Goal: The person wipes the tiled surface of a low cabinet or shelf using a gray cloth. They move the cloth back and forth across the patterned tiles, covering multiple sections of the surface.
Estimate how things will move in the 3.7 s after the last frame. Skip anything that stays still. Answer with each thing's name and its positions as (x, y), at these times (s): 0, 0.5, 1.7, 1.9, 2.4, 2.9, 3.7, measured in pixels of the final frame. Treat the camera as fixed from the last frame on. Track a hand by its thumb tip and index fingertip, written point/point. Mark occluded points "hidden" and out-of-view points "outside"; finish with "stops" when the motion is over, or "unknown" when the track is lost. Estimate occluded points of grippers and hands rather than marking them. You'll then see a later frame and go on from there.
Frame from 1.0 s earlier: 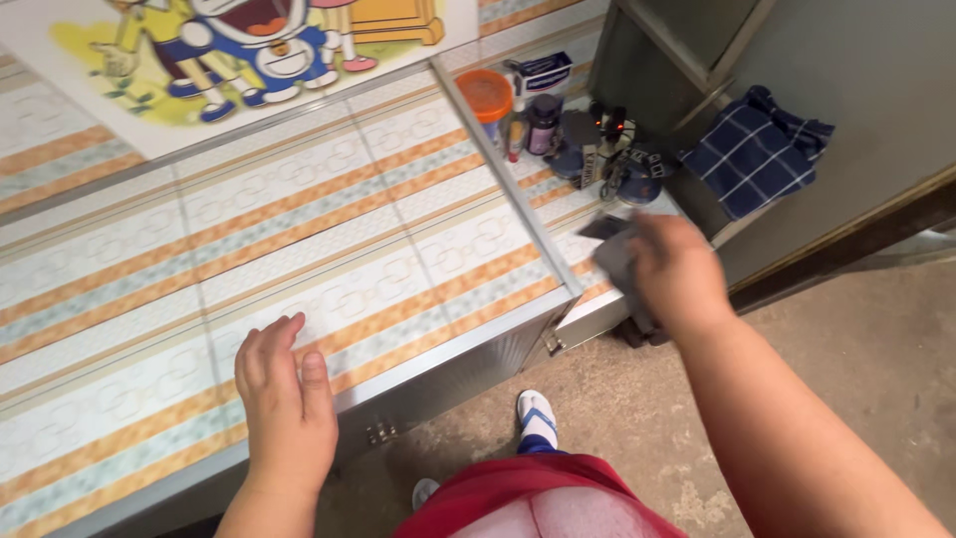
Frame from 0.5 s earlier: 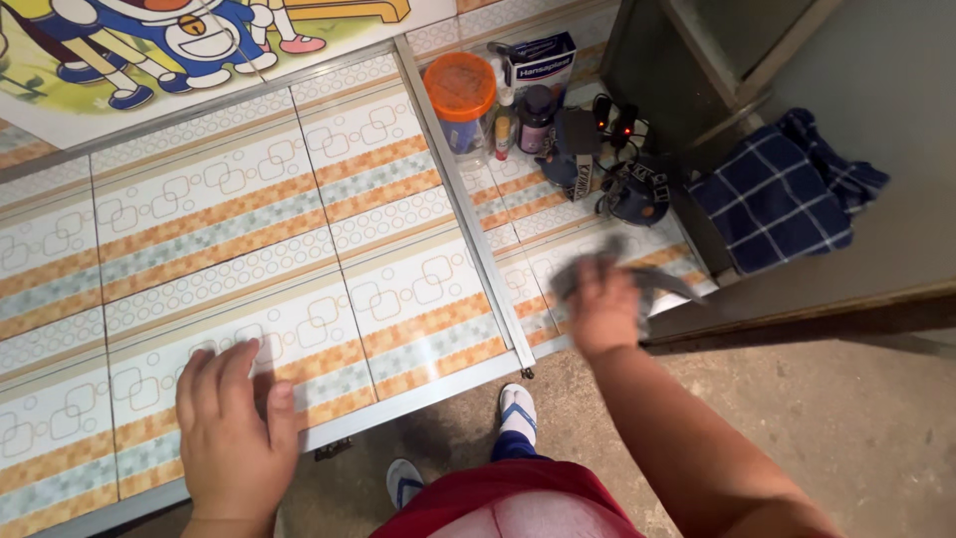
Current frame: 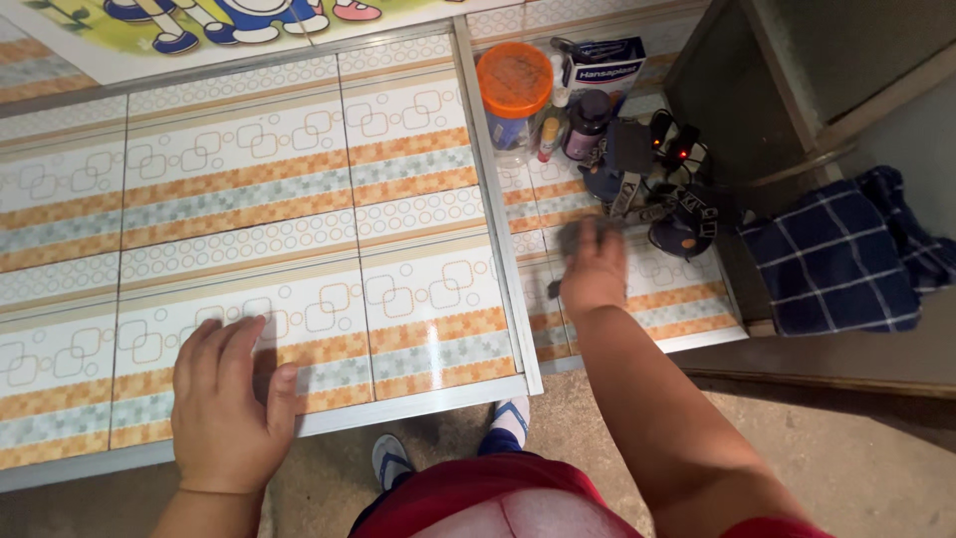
gray cloth: (586, 244) (548, 197) (646, 285) (704, 279) (536, 205) (636, 308) (578, 232)
left hand: (289, 366)/(257, 323) (294, 363)/(262, 322) (283, 342)/(259, 315) (287, 346)/(260, 320) (272, 354)/(253, 322) (262, 339)/(245, 317) (268, 349)/(252, 322)
right hand: (572, 262)/(585, 223) (524, 217)/(545, 174) (641, 321)/(650, 293) (658, 301)/(697, 275) (532, 238)/(525, 201) (642, 330)/(635, 311) (578, 268)/(565, 237)

